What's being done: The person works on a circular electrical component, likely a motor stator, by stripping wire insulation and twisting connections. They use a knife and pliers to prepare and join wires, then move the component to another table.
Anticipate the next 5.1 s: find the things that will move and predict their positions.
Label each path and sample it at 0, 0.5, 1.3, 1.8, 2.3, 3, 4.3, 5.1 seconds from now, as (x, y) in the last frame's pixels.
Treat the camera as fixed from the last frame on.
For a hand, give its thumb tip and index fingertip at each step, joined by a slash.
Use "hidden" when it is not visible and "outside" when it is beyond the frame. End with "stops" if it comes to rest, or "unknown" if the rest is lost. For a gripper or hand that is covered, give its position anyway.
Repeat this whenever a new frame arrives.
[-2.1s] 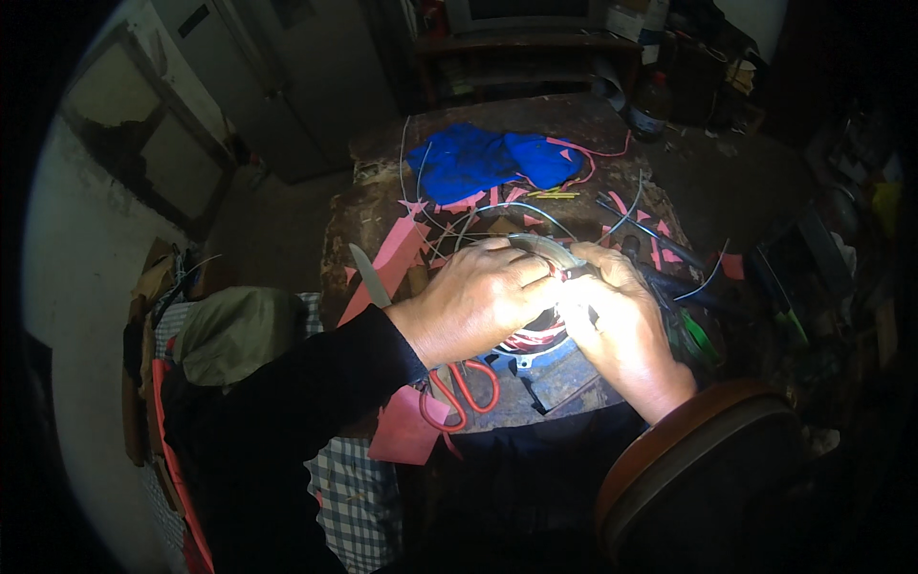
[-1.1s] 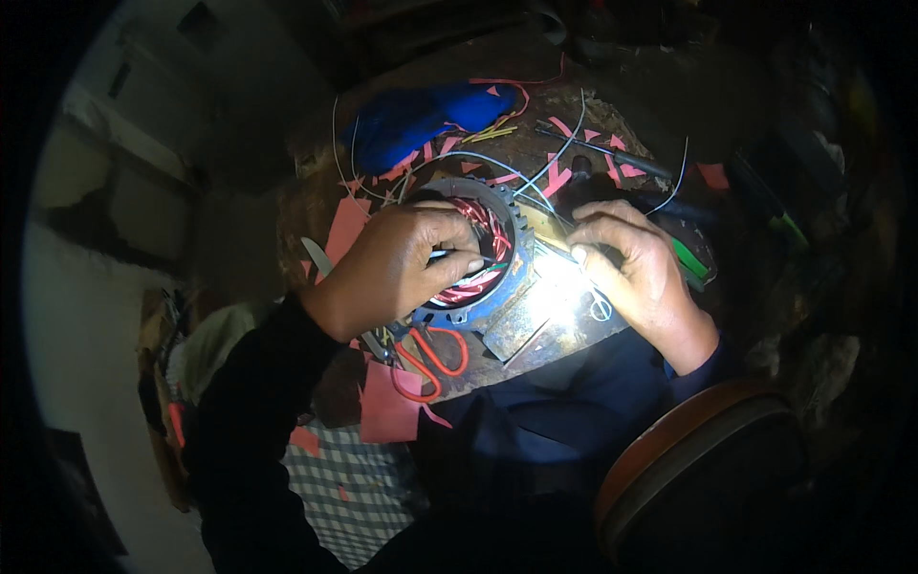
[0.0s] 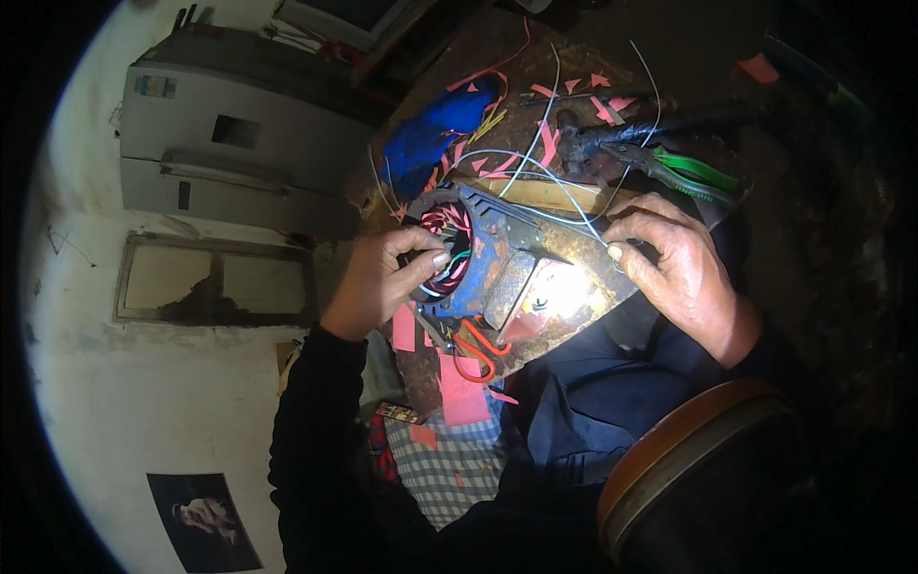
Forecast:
left hand: (441, 257)/(441, 254) (436, 255)/(435, 259) (428, 265)/(431, 262) (406, 247)/(413, 225) (429, 270)/(431, 250) (435, 258)/(436, 243) (474, 262)/(481, 258) (478, 262)/(467, 240)
right hand: (620, 253)/(616, 238) (628, 268)/(619, 255) (630, 292)/(626, 283) (614, 281)/(604, 268) (469, 258)/(452, 242) (457, 248)/(456, 245) (481, 262)/(480, 248) (478, 248)/(473, 232)

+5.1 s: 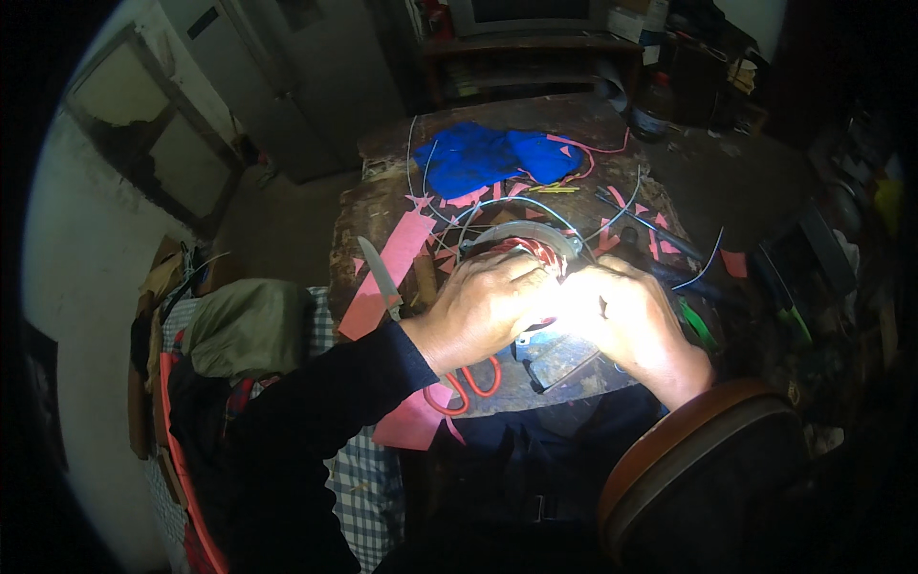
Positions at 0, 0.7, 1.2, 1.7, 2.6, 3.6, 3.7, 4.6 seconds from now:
motor stator with red windings: (526, 287) (526, 287) (526, 287) (526, 287) (533, 265) (523, 312) (535, 313) (735, 222)
left hand: (549, 314)/(553, 290) (553, 294)/(539, 287) (553, 301)/(565, 279) (558, 282)/(549, 272) (489, 205)/(505, 218) (486, 226)/(504, 259) (499, 220)/(520, 258) (669, 126)/(692, 153)
right hand: (570, 306)/(570, 289) (561, 311)/(559, 297) (583, 294)/(581, 278) (606, 301)/(606, 281) (581, 321)/(583, 312) (586, 375)/(586, 331) (596, 373)/(587, 335) (813, 322)/(762, 313)

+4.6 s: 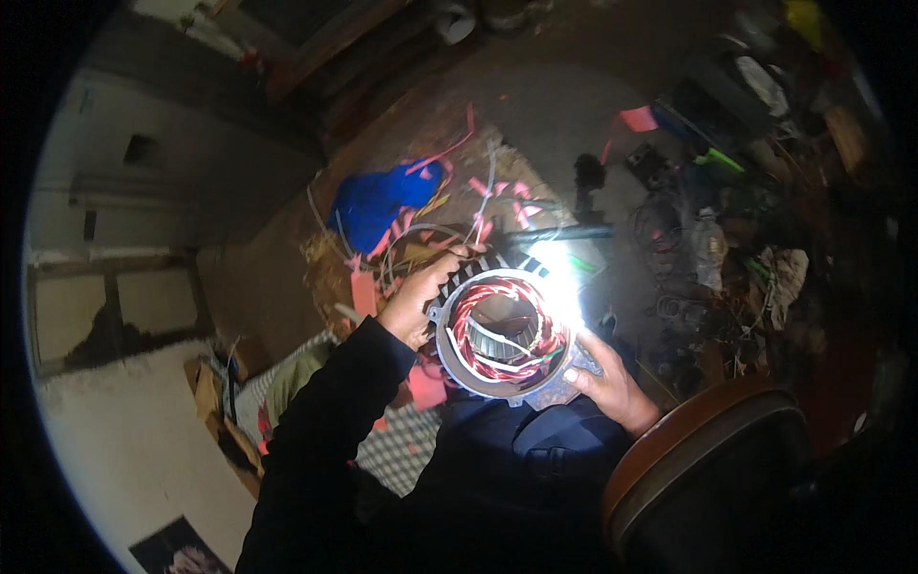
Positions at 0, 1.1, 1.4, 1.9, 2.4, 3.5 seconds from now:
motor stator with red windings: (503, 331) (625, 455) (640, 548) outside outside outside
left hand: (458, 253)/(485, 249) (726, 373)/(708, 400) (708, 519)/(689, 521) outside outside outside
right hand: (562, 377)/(569, 326) (579, 509)/(610, 483) (583, 573)/(604, 551) outside outside outside

